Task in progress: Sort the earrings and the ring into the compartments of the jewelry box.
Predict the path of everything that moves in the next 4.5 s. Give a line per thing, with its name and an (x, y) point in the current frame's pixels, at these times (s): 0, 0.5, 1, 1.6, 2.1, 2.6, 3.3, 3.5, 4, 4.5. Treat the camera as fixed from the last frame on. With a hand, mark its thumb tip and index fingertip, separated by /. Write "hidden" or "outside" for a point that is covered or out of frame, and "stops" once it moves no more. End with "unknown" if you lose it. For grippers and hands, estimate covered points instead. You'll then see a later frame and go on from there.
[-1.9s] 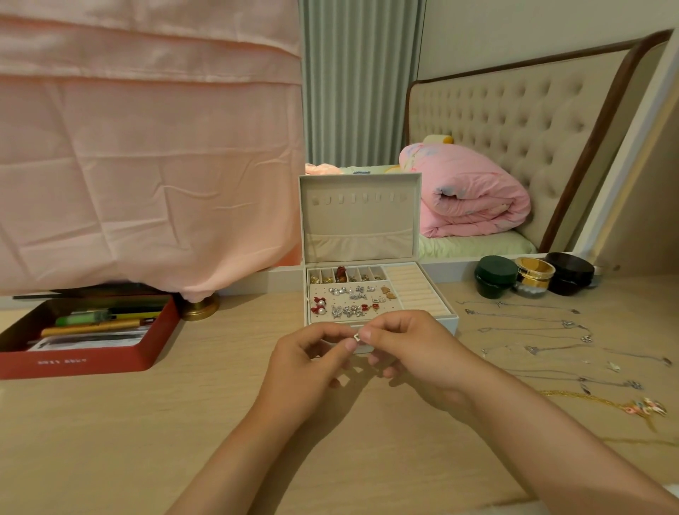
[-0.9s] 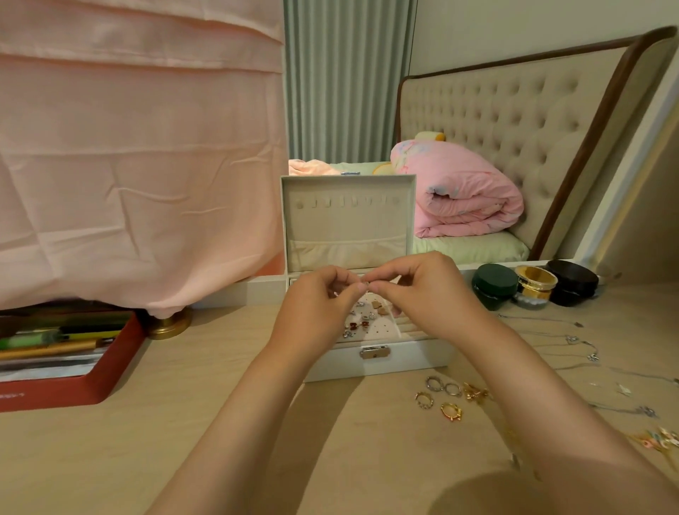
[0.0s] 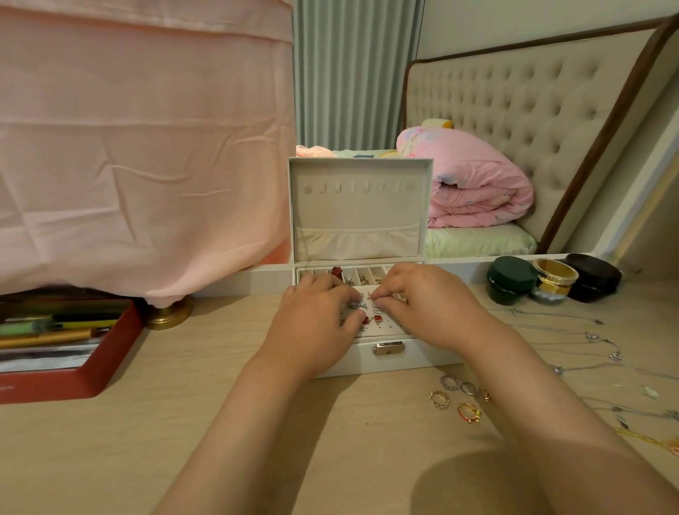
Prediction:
small silver stud earring: (371, 301) (377, 305) (384, 310) stops
gold ring with orange-red accent: (469, 413) (469, 413) (464, 415) (456, 342) (439, 306) (433, 308) (436, 314) stops
thin gold ring: (439, 399) (439, 399) (439, 399) (439, 399) (439, 399) (439, 399) (439, 399) (439, 399) (441, 345) (436, 296)
left hand: (364, 304)/(363, 289) (387, 310)/(386, 292) (460, 408)/(468, 391) (462, 349)/(466, 352) (423, 308)/(429, 292) (431, 307)/(432, 294) (450, 327)/(455, 325) (444, 365)/(443, 364) (439, 352)/(446, 346) (436, 295)/(437, 295)
right hand: (374, 297)/(367, 297) (413, 299)/(411, 303) (471, 415)/(460, 407) (465, 350)/(462, 349) (443, 301)/(433, 292) (443, 302)/(431, 294) (461, 367)/(452, 360) (458, 407)/(448, 396) (452, 354)/(451, 360) (446, 294)/(438, 295)

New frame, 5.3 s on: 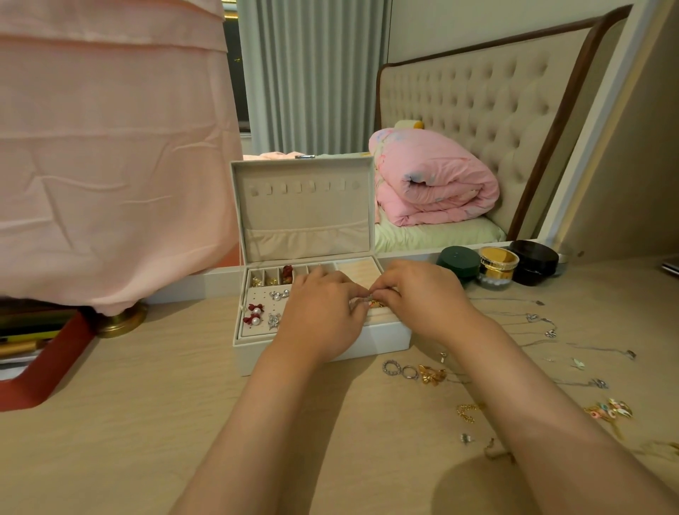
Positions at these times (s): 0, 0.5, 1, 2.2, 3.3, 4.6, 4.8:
silver ring: (410, 372) (410, 372) (401, 366) (379, 277) hidden hidden (367, 292)
silver ring: (392, 367) (392, 367) (392, 367) (392, 367) (392, 367) (373, 283) (363, 270)
left hand: (367, 293)/(370, 284) (373, 293)/(374, 286) (391, 359)/(399, 355) (351, 274)/(361, 273) (366, 283)/(373, 276) (370, 284)/(371, 293) (362, 265)/(364, 265)
right hand: (371, 285)/(366, 286) (387, 286)/(386, 289) (402, 382)/(409, 359) (382, 270)/(380, 266) (389, 302)/(394, 308) (375, 278)/(368, 275) (367, 264)/(362, 262)

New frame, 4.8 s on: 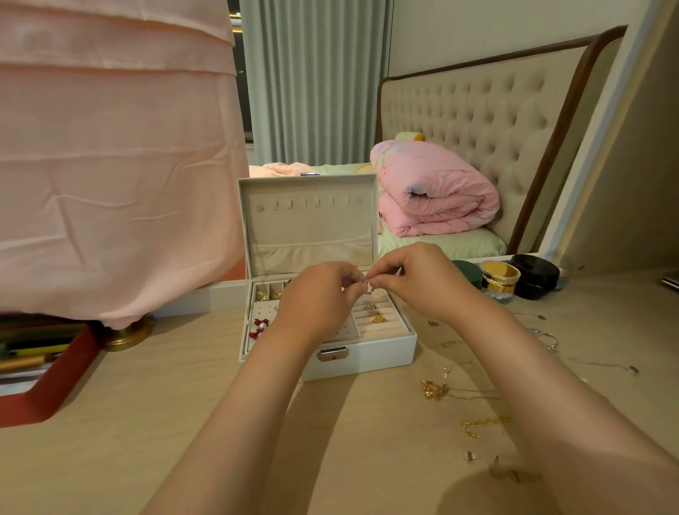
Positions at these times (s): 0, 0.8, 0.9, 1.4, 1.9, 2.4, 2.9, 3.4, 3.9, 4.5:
silver ring: (367, 286) (366, 300) (366, 301) hidden hidden hidden hidden (368, 301) stops
ornate gold ring: (435, 390) (435, 390) (435, 390) (435, 390) (426, 392) (423, 353) (387, 293) (368, 280) (362, 286) (362, 291)
left hand: (366, 281)/(368, 281) (356, 295)/(371, 288) (355, 297)/(369, 288) (374, 296)/(379, 279) (407, 348)/(425, 347) (415, 352)/(424, 344) (391, 297)/(389, 286) (357, 282)/(366, 264) (342, 290)/(363, 272) (342, 292)/(361, 279)
right hand: (371, 280)/(366, 278) (370, 291)/(363, 295) (370, 291)/(362, 294) (399, 294)/(390, 299) (436, 396)/(429, 390) (430, 356)/(426, 358) (388, 299)/(385, 288) (375, 281)/(367, 275) (367, 282)/(358, 278) (368, 292)/(363, 288)

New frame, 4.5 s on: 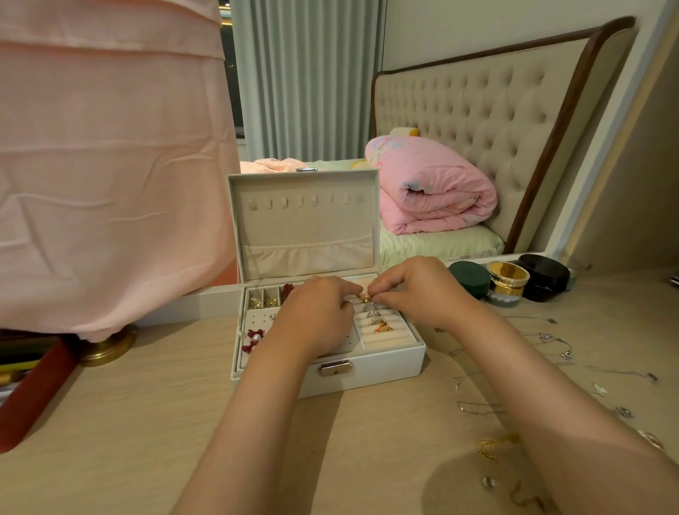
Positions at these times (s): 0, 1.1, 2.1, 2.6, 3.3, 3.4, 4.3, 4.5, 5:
small silver stud earring: (488, 482) (488, 482) (442, 399) (404, 350) (318, 293) (322, 296) (339, 339) (337, 337) (340, 343)
left hand: (343, 298)/(363, 283) (468, 430)/(475, 435) (443, 405)/(455, 405) (398, 349)/(414, 357) (310, 285)/(311, 307) (314, 287)/(314, 308) (307, 315)/(307, 320) (293, 311)/(293, 316) (313, 265)/(321, 286)
right hand: (371, 298)/(366, 294) (503, 486)/(483, 466) (440, 410)/(437, 383) (408, 363)/(407, 342) (322, 296)/(312, 289) (324, 301)/(317, 295) (341, 338)/(323, 339) (339, 333)/(325, 331) (319, 275)/(315, 278)

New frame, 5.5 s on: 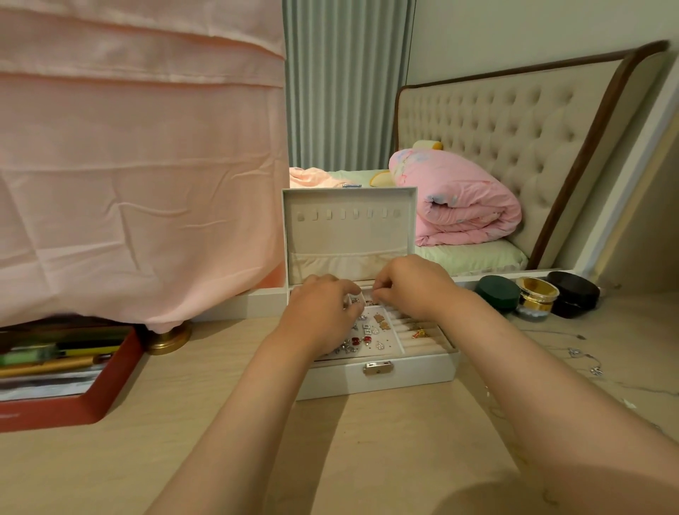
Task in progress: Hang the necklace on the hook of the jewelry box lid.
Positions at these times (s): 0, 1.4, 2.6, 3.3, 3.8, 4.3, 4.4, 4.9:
gold pendant necklace: hidden (537, 500) (409, 502) (402, 451) (363, 437) (390, 413) (392, 426) (323, 258)
left hand: (362, 297)/(361, 283) (492, 452)/(499, 468) (343, 379)/(340, 398) (319, 330)/(332, 351) (318, 314)/(330, 330) (325, 338)/(330, 368) (325, 352)/(309, 393) (296, 232)/(293, 243)
right hand: (374, 290)/(374, 297) (518, 491)/(516, 488) (360, 414)/(360, 421) (356, 375)/(345, 380) (344, 361)/(338, 366) (373, 323)/(371, 338) (381, 317)/(382, 335) (343, 245)/(345, 250)

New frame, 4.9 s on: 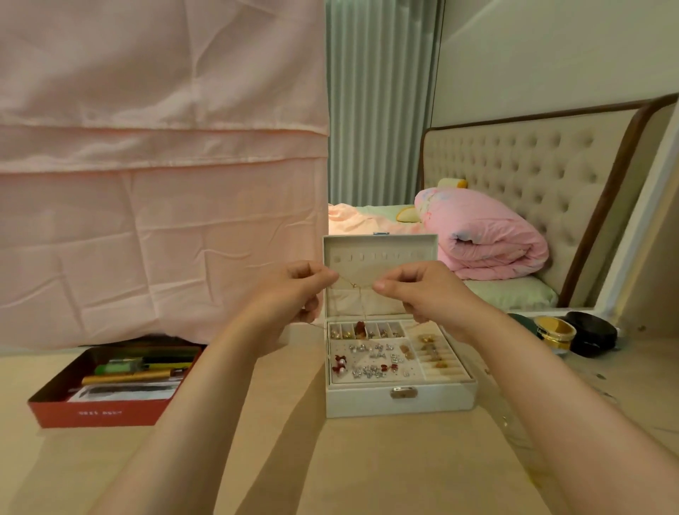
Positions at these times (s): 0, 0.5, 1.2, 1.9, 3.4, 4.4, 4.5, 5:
gold pendant necklace: (360, 297) (336, 271) (334, 269) (336, 274) (342, 268) (336, 276) stops
left hand: (339, 276)/(336, 284) (321, 251)/(312, 269) (331, 275)/(333, 286) (349, 297)/(353, 295) (334, 291)/(341, 279) (351, 323)/(338, 294) (364, 344)/(347, 315) (370, 382)/(339, 344)
right hand: (375, 286)/(376, 290) (346, 243)/(349, 249) (341, 269)/(344, 285) (341, 273)/(335, 275) (352, 253)/(356, 252) (396, 320)/(390, 313) (391, 355)/(392, 332) (393, 406)/(421, 350)

